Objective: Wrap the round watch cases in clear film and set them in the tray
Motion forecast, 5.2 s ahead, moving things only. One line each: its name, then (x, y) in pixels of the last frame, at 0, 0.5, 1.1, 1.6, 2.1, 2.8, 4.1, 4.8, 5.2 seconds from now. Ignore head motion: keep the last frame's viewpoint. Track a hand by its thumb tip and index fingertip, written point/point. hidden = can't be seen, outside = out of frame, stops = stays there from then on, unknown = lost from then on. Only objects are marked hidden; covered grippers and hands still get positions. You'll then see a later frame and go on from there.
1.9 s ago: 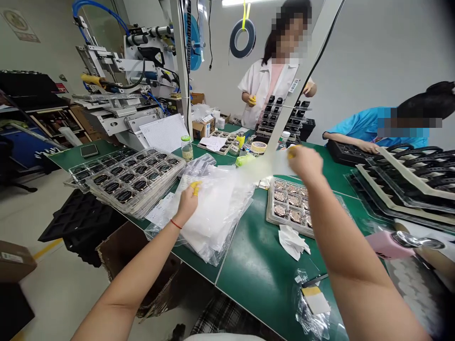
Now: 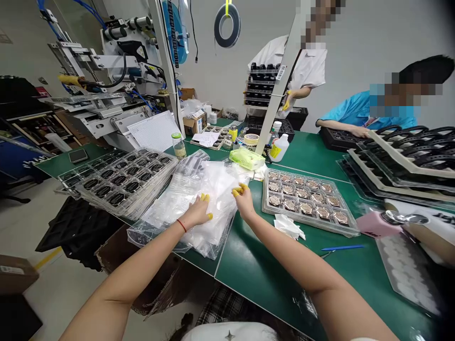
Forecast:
round watch case: (306, 208) (306, 208) (306, 208) (306, 208) (306, 208) (306, 208) (285, 280) (267, 290) (261, 268)
white wiping cloth: (287, 227) (287, 227) (287, 227) (287, 227) (287, 227) (287, 227) (287, 227) (287, 230) (275, 284)
clear printed film sheet: (304, 303) (304, 303) (273, 249) (303, 267) (312, 275) (311, 273) (349, 325) (308, 311) (297, 310)
left hand: (211, 215)/(209, 196) (197, 202)/(201, 196) (244, 216)/(256, 219) (282, 244)/(272, 223) (277, 243)/(266, 227) (273, 243)/(265, 216) (306, 307)/(290, 257) (285, 316)/(275, 281) (284, 293)/(275, 263)
right hand: (233, 190)/(238, 184) (231, 177)/(232, 175) (296, 243)/(291, 240) (327, 281)/(321, 265) (325, 267)/(311, 258) (259, 275)/(258, 277) (300, 288)/(296, 274) (291, 235)/(288, 229) (281, 270)/(278, 272)

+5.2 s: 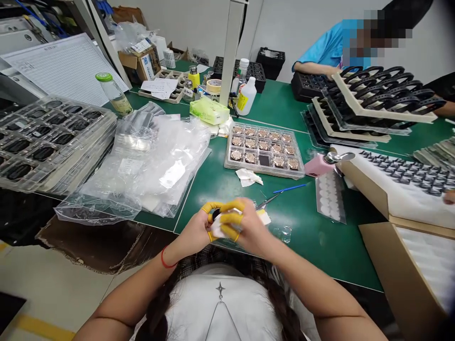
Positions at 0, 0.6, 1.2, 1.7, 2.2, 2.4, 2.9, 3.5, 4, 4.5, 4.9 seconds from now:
round watch case: (216, 216) (220, 214) (218, 213) (204, 201) (203, 218) (203, 213) (216, 218) (225, 225) stops
white wiping cloth: (221, 226) (236, 192) (230, 195) stops
clear printed film sheet: (235, 242) (237, 236) (231, 239) (228, 228) (226, 233) (226, 236) (236, 233) (236, 243) stops
left hand: (229, 231)/(225, 210) (228, 224)/(221, 204) (227, 226)/(219, 203) (215, 211)/(204, 192) (209, 227)/(203, 207) (209, 225)/(204, 204) (223, 229)/(218, 208) (233, 238)/(231, 214) stops
right hand: (227, 214)/(224, 216) (236, 194)/(233, 190) (239, 234)/(225, 227) (243, 231)/(242, 211) (244, 219)/(240, 197) (248, 217)/(243, 198) (247, 214)/(249, 218) (230, 218)/(232, 223) stops

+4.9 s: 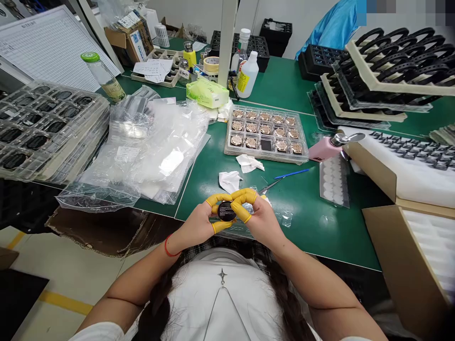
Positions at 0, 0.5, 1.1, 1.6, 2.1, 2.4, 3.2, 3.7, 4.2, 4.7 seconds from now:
round watch case: (226, 210) (229, 210) (226, 211) (230, 211) (230, 213) (230, 213) (230, 216) (235, 212) (267, 143) (266, 144)
round watch case: (251, 142) (251, 142) (251, 142) (251, 142) (251, 142) (251, 142) (251, 142) (251, 142) (251, 142) (246, 159)
yellow and white scraper card: hidden (261, 203) (231, 211) (240, 201) (237, 220) (233, 215) (243, 210) (270, 203) stops
clear printed film sheet: (237, 229) (244, 218) (234, 231) (239, 231) (235, 236) (233, 237) (234, 235) (248, 224) (245, 217) (239, 219)
left hand: (234, 223)/(233, 202) (236, 222)/(232, 203) (235, 222)/(234, 204) (237, 222)/(236, 204) (237, 225)/(236, 207) (237, 225)/(237, 207) (236, 225)/(236, 208) (240, 223)/(239, 203) (232, 213)/(234, 199) (226, 203)/(225, 187)
right hand: (232, 203)/(234, 210) (265, 202)/(259, 195) (233, 214)/(228, 211) (242, 204)/(231, 203) (245, 220)/(236, 220) (238, 219)/(232, 216) (239, 211)/(231, 208) (264, 203)/(262, 195) (271, 135)/(267, 134) (239, 163)/(233, 161)

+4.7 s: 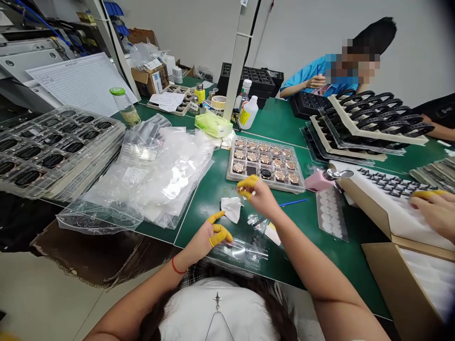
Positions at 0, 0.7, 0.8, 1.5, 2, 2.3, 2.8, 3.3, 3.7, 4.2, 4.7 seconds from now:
round watch case: (248, 188) (220, 245) (221, 246) (218, 244) (220, 239) (218, 237) (228, 247) (227, 246) (227, 245) (231, 239) (231, 240)
white wiping cloth: (231, 208) (231, 208) (230, 209) (211, 255) (232, 219) stops
yellow and white scraper card: (273, 233) (273, 233) (273, 233) (273, 233) (273, 233) (273, 233) (273, 233) (273, 233) (273, 233) (271, 235) (242, 230)
clear printed film sheet: (242, 250) (241, 262) (241, 264) (251, 245) (240, 256) (239, 254) (240, 266) (238, 267) (236, 267) (247, 251) (242, 259)
left hand: (229, 232)/(228, 214) (228, 258)/(226, 234) (228, 259)/(225, 235) (225, 254)/(227, 238) (225, 251)/(222, 230) (225, 248)/(220, 228) (233, 259)/(232, 237) (234, 260)/(232, 238) (233, 258)/(231, 236) (237, 253)/(235, 232) (236, 253)/(238, 233)
right hand: (242, 191)/(236, 188) (248, 218)/(244, 213) (241, 211)/(238, 204) (219, 245)/(213, 246) (243, 226)/(238, 222) (243, 237)/(242, 241) (232, 238)/(234, 244) (232, 238)/(234, 245) (240, 237)/(238, 234) (266, 235)/(262, 234) (242, 231)/(237, 227)

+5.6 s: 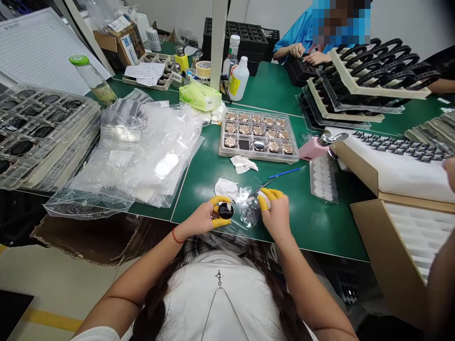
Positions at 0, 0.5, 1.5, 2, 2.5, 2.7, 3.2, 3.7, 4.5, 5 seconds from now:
round watch case: (225, 210) (243, 143) stops
round watch case: (230, 142) (230, 142) (219, 211) (215, 218) (211, 214) (213, 213) (199, 199) (206, 216) (205, 223) (210, 210)
white wiping cloth: (226, 189) (226, 189) (226, 189) (224, 191) (215, 213) (214, 201) (226, 194) stops
clear printed film sheet: (243, 218) (236, 218) (234, 230) (234, 238) (231, 234) (229, 233) (223, 219) (229, 223) (226, 229) (231, 224)
left hand: (231, 223)/(231, 204) (220, 211)/(222, 197) (225, 221)/(225, 197) (221, 231)/(218, 210) (220, 225)/(218, 205) (221, 224)/(220, 206) (208, 208)/(200, 191) (210, 224)/(206, 206) (211, 229)/(202, 215) (216, 220)/(211, 202)
right hand: (258, 200)/(257, 192) (248, 135)/(246, 135) (223, 208)/(222, 209) (230, 193)/(228, 192) (215, 217)/(210, 218) (217, 208)/(212, 209) (240, 222)/(238, 202) (244, 205)/(240, 197) (226, 222)/(222, 209) (231, 202)/(231, 204)

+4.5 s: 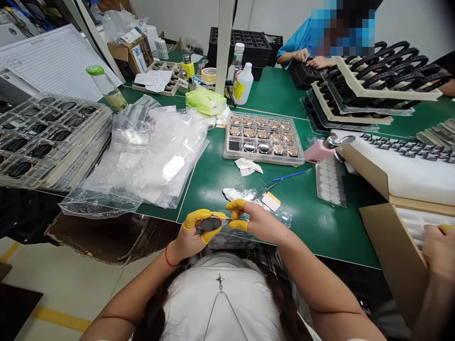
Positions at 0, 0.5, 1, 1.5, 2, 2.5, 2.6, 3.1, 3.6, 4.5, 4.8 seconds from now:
round watch case: (210, 224) (215, 211) (225, 218) (226, 218) (225, 218) (227, 213) (227, 211) (226, 211) (227, 210) (229, 193) (234, 143)
yellow and white scraper card: (271, 201) (271, 201) (271, 201) (271, 201) (271, 201) (271, 201) (271, 201) (234, 212) (237, 209) (269, 202) (269, 202)
clear printed film sheet: (231, 230) (236, 225) (238, 234) (239, 234) (239, 234) (247, 221) (247, 217) (249, 216) (245, 217) (245, 223) (236, 221)
left hand: (216, 230)/(208, 216) (221, 222)/(216, 203) (232, 228)/(232, 209) (231, 228)/(232, 209) (232, 229)/(232, 210) (233, 225)/(232, 206) (234, 223)/(233, 205) (234, 224)/(235, 206) (235, 224)/(235, 205) (230, 215)/(226, 190) (220, 210)/(221, 196)
right hand: (231, 224)/(227, 210) (237, 203)/(236, 205) (231, 211)/(232, 214) (231, 211)/(233, 217) (232, 210)/(235, 217) (255, 203)/(254, 198) (270, 201)/(271, 196) (235, 214)/(232, 214) (240, 213)/(230, 211) (231, 181)/(227, 173) (236, 133)/(235, 134)

